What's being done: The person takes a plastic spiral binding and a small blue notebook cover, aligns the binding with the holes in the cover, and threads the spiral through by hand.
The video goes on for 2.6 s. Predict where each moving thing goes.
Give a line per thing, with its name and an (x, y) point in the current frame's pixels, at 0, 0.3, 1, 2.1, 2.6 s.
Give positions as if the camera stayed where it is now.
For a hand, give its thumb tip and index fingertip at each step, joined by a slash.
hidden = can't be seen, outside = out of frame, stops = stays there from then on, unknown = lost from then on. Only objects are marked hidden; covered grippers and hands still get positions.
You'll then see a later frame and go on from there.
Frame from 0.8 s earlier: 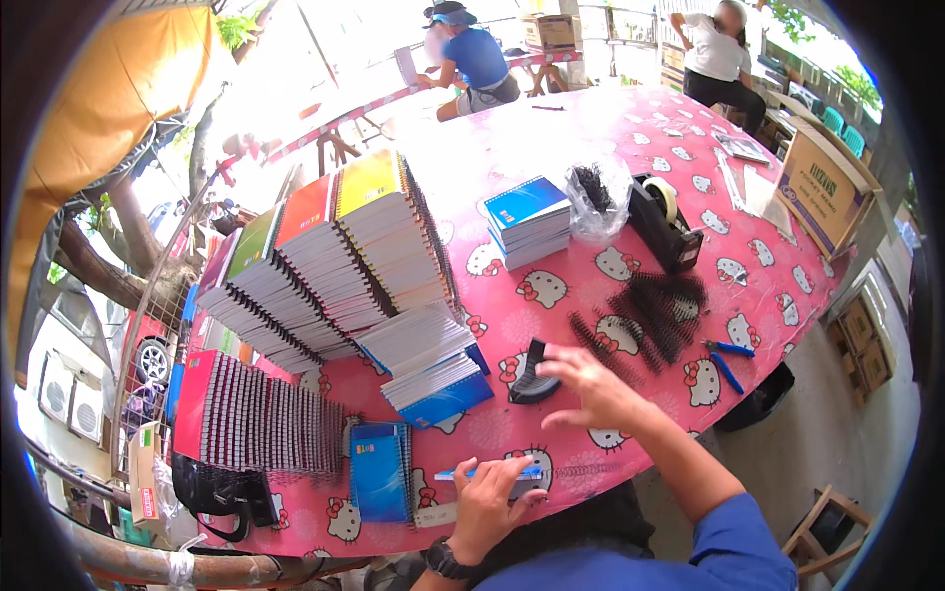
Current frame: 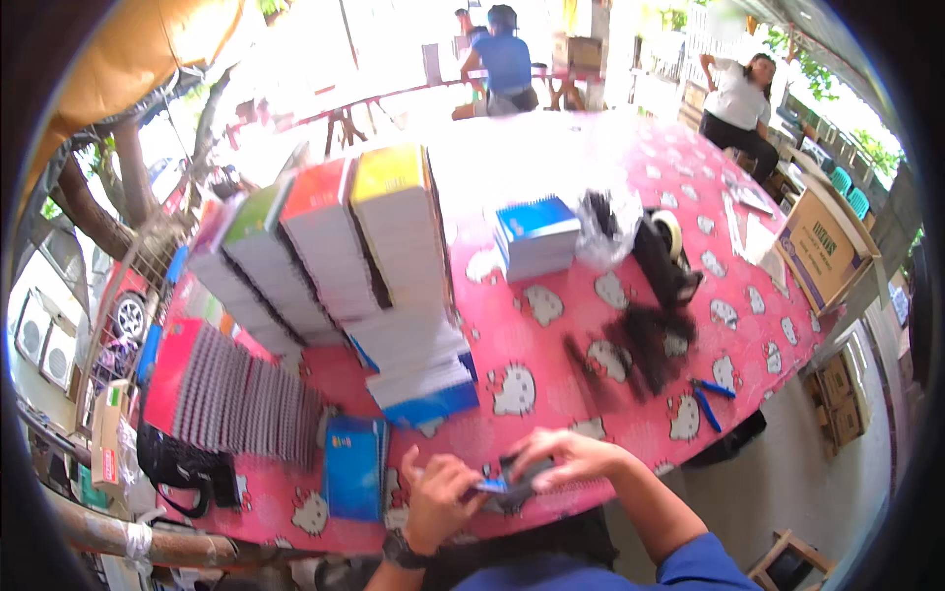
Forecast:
small blue spiral notebook: (489, 485) (500, 482) (483, 452) (510, 475) (486, 480)
dark gray handheld pressing block: (521, 479) (520, 453) (520, 424) (544, 456) (517, 482)
left hand: (487, 490)/(477, 481) (491, 486)/(484, 474) (494, 478)/(431, 425) (503, 477)/(479, 454) (504, 493)/(481, 476)
right hand: (535, 481)/(516, 464) (530, 480)/(518, 457) (536, 432)/(519, 421) (566, 471)/(536, 457) (528, 481)/(518, 458)

